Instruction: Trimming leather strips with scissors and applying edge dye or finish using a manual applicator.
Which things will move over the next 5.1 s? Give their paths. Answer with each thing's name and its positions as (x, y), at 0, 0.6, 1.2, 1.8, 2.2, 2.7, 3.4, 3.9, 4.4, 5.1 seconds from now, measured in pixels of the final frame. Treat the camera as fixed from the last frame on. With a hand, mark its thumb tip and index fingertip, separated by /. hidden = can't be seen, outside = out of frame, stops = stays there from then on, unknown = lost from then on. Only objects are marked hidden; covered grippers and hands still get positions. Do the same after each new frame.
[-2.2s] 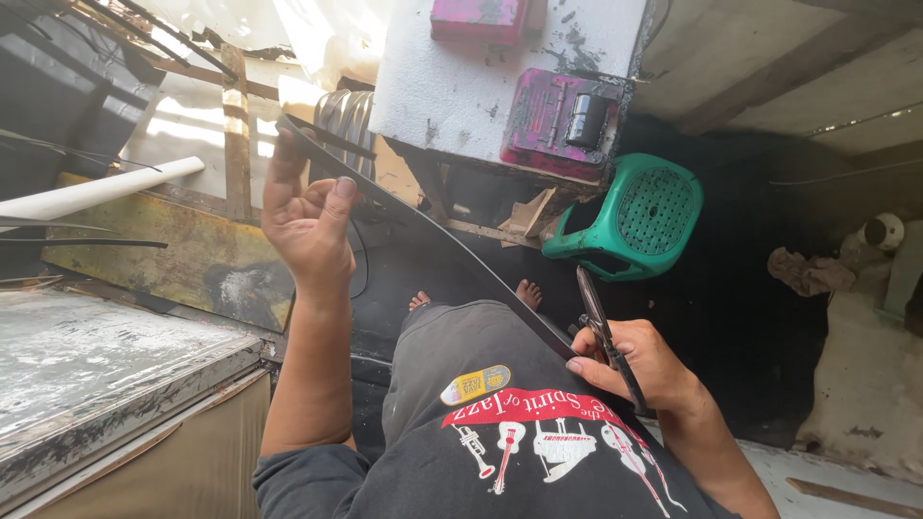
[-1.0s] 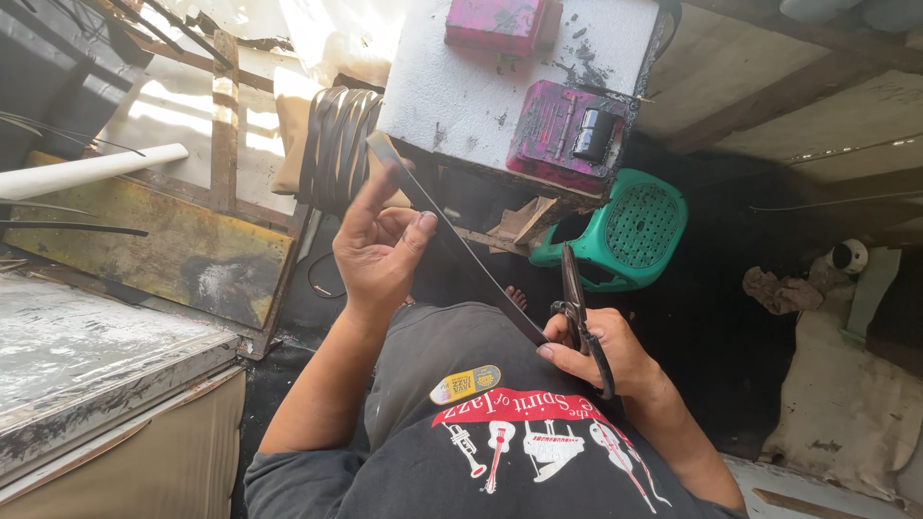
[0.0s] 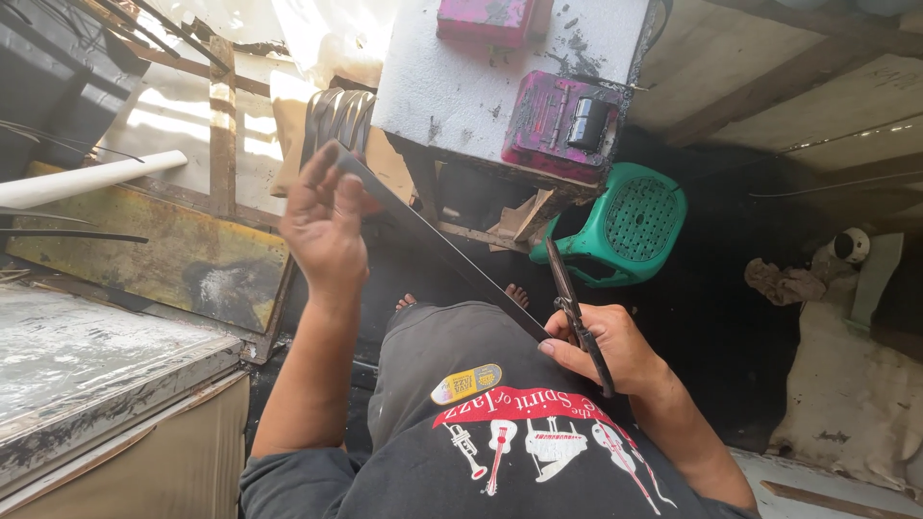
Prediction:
black leather strip: (440, 244) (465, 272) (450, 250) (459, 241) (464, 243) (468, 241) (459, 237) (464, 244) (466, 257) (461, 243)
large black scissors: (573, 310) (545, 318) (499, 292) (504, 292) (510, 291) (510, 289) (510, 296) stops
left hand: (357, 184)/(330, 147) (456, 280)/(441, 236) (448, 268)/(406, 204) (459, 255)/(427, 192) (461, 255)/(430, 189) (472, 264)/(443, 196) (456, 258)/(426, 201) (468, 275)/(438, 216) (445, 251)/(443, 216) (462, 264)/(424, 208)
right hand: (547, 341)/(546, 337) (521, 346)/(523, 342) (482, 324)/(496, 320) (483, 327)/(502, 331) (493, 320)/(515, 333) (483, 311)/(505, 329) (485, 316)/(503, 331) (483, 317)/(501, 334) (486, 321)/(509, 337) (477, 312)/(496, 326)

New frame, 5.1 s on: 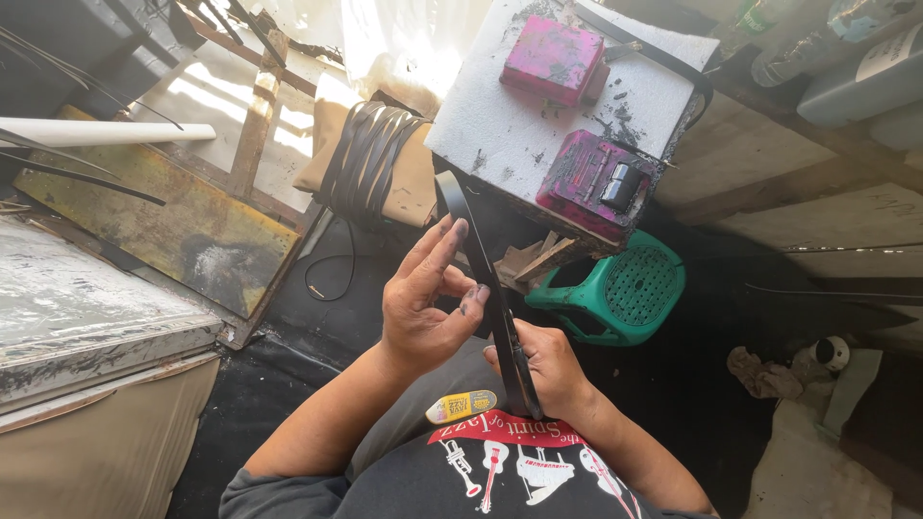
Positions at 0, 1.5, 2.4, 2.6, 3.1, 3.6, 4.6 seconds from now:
left hand: (480, 293)/(457, 234) (475, 295)/(455, 238) (477, 293)/(472, 253) (466, 280)/(460, 246) (473, 295)/(450, 241) (470, 288)/(462, 248) (464, 288)/(458, 251)

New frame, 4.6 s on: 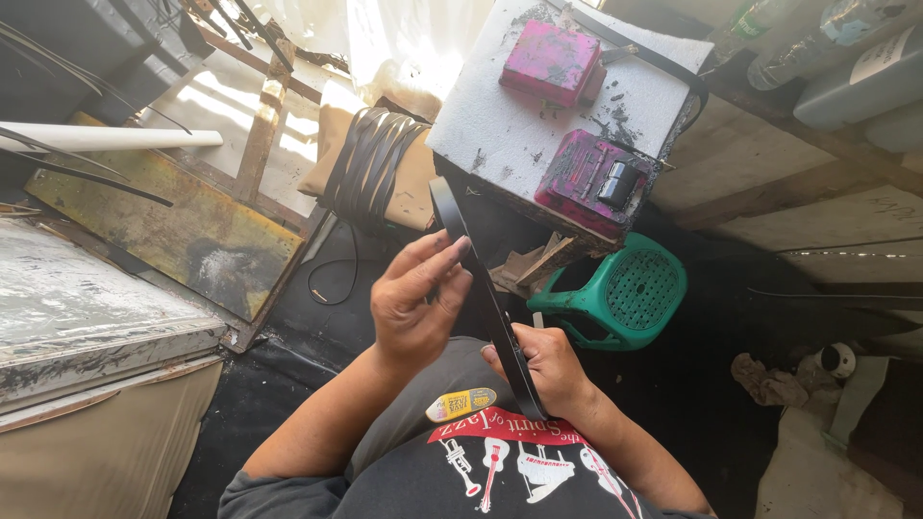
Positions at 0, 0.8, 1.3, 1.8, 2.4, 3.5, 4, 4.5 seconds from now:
left hand: (463, 281)/(457, 244) (457, 284)/(445, 245) (463, 287)/(443, 236) (463, 291)/(450, 246) (469, 295)/(449, 240) (457, 296)/(441, 249) (454, 291)/(449, 257) (462, 303)/(438, 246)

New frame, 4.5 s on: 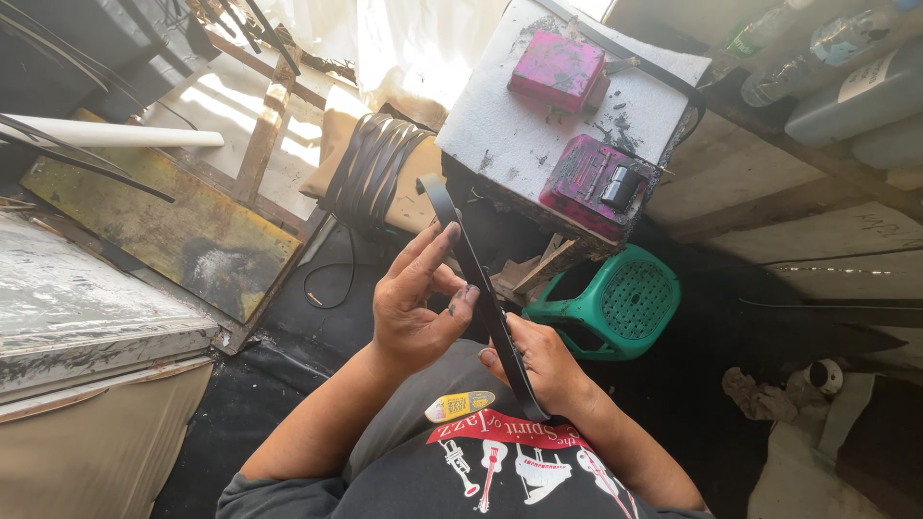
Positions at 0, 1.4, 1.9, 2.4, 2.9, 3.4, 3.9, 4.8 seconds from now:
left hand: (471, 294)/(450, 237) (460, 275)/(446, 228) (465, 285)/(439, 227) (466, 293)/(451, 244) (463, 294)/(441, 239) (451, 279)/(448, 240) (462, 288)/(439, 232) (461, 283)/(437, 229)

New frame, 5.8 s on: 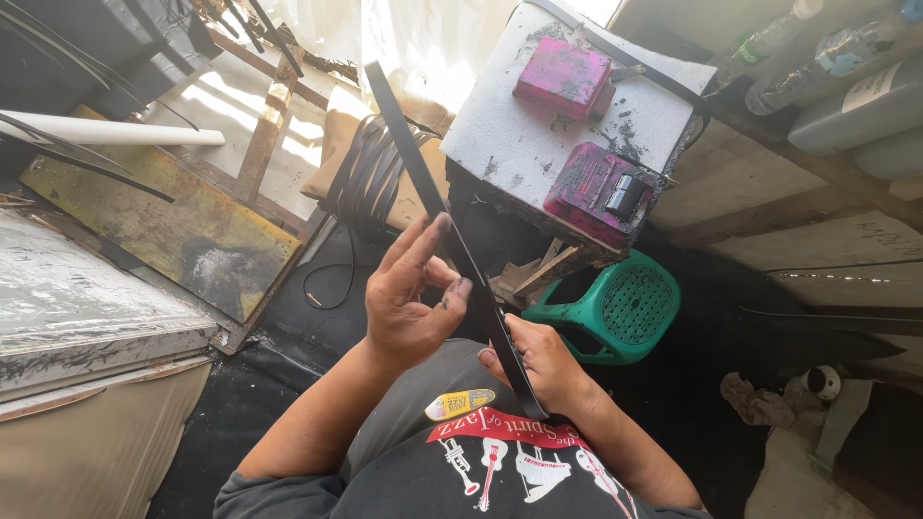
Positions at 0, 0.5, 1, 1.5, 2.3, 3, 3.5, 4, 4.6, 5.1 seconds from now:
black leather strip: (453, 242) (462, 249) (460, 251) (464, 262) (463, 264) (468, 271) (472, 275) (483, 292) (477, 298) (488, 302)
left hand: (463, 284)/(441, 229) (450, 279)/(440, 236) (468, 294)/(442, 236) (456, 289)/(446, 252) (462, 297)/(441, 247) (465, 292)/(443, 237) (457, 281)/(446, 243) (472, 298)/(455, 250) (459, 285)/(442, 238) (474, 298)/(459, 249)

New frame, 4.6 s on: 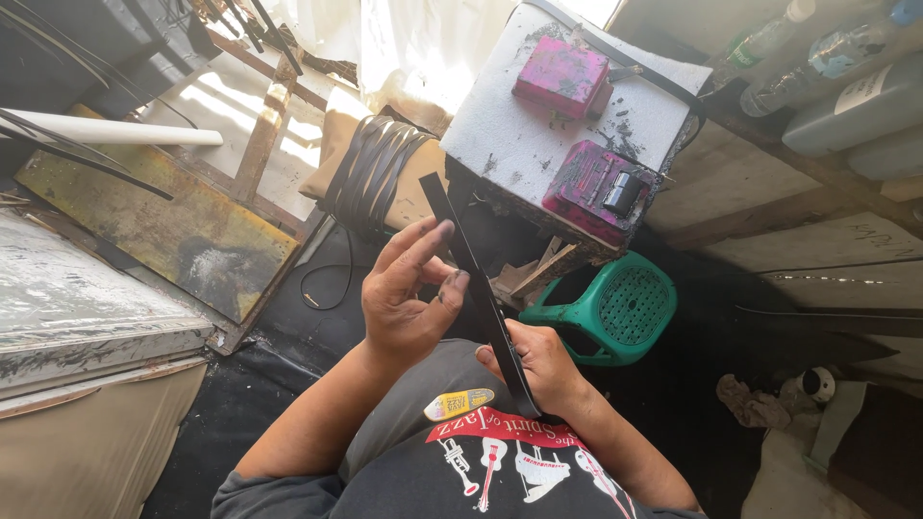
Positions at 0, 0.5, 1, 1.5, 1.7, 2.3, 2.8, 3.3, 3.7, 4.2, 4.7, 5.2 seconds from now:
black leather strip: (477, 293) (489, 297) (490, 303) (497, 311) (501, 315) (505, 323) (477, 311) (392, 281) (352, 265) (363, 269) (505, 274) (556, 302)
large black scissors: (502, 316) (506, 313) (505, 312) (509, 314) (512, 315) (513, 318) (493, 309) (457, 135) (487, 66) (645, 91) stops
left hand: (460, 279)/(444, 232) (475, 294)/(460, 244) (472, 285)/(456, 238) (479, 297)/(468, 248) (487, 306)/(477, 257) (486, 316)/(480, 266) (458, 304)/(415, 237) (386, 299)/(383, 262) (345, 285)/(345, 256) (372, 279)/(371, 257) (496, 283)/(503, 276) (570, 324)/(569, 316)
right hand: (476, 346)/(501, 363) (477, 336)/(502, 356) (475, 340)/(492, 349) (473, 332)/(500, 353) (470, 333)/(496, 351) (463, 329)/(489, 350) (466, 326)/(485, 331) (452, 177)/(484, 167) (491, 101)/(510, 82) (648, 118)/(673, 102) (529, 273)/(516, 243) (574, 350)/(544, 313)

